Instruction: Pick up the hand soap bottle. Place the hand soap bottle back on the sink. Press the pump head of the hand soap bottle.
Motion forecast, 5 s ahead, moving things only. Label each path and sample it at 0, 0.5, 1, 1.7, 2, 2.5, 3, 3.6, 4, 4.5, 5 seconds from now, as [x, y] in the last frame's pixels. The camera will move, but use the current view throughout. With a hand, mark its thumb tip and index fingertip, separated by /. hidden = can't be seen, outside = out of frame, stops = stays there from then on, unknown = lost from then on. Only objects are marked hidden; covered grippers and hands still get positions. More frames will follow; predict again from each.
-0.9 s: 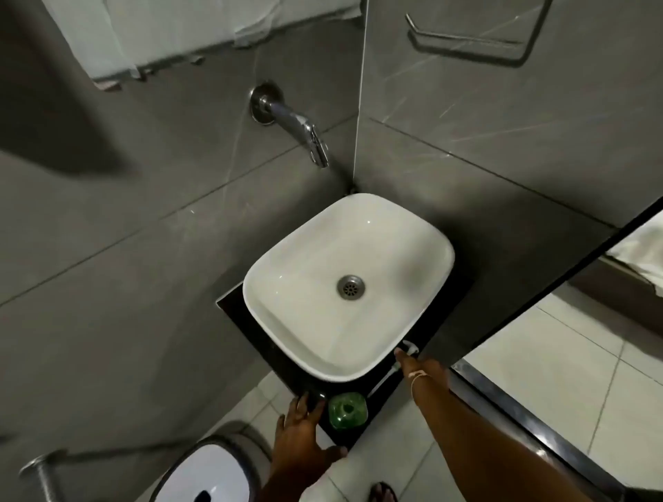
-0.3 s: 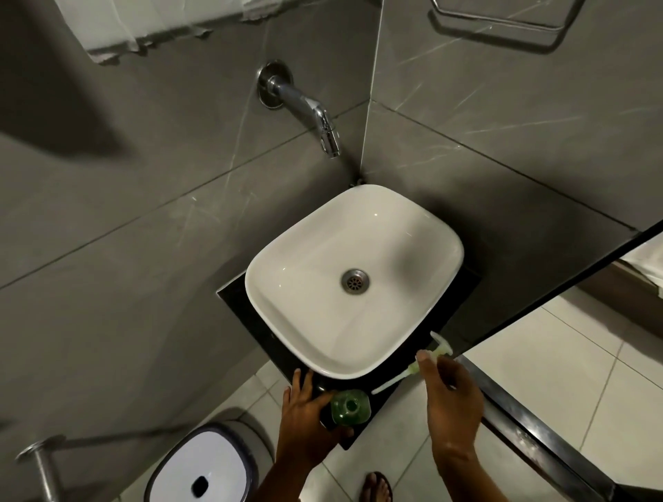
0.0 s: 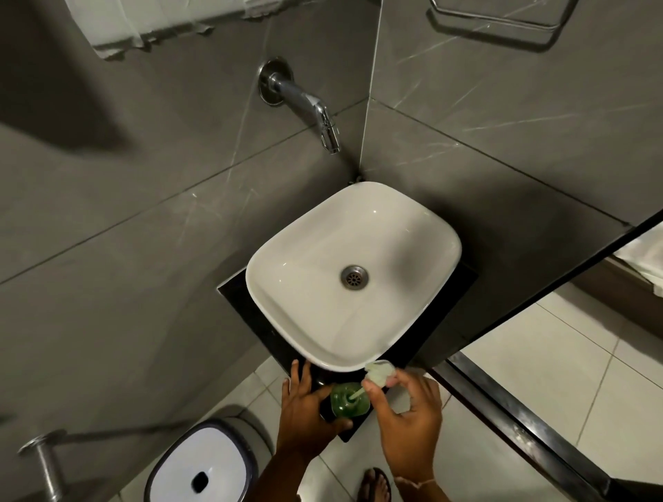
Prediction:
white soap pump head with dip tube: [377, 375] [350, 396] [351, 393] [351, 400] [350, 398] [353, 393] [355, 399] stops
left hand: [355, 423]/[343, 382] [345, 413]/[338, 382] [343, 415]/[338, 382] [342, 417]/[337, 384] [343, 416]/[337, 384] [343, 413]/[337, 384] [347, 416]/[338, 385] [338, 417]/[337, 381] [349, 420]/[337, 383] [344, 416]/[338, 386] [349, 421]/[340, 381]
right hand: [366, 383]/[382, 382] [334, 406]/[356, 392] [333, 406]/[352, 385] [331, 409]/[351, 383] [328, 401]/[358, 396] [334, 406]/[353, 385] [337, 405]/[354, 393] [326, 403]/[354, 400] [359, 400]/[359, 384] [341, 406]/[351, 384] [342, 403]/[348, 380]

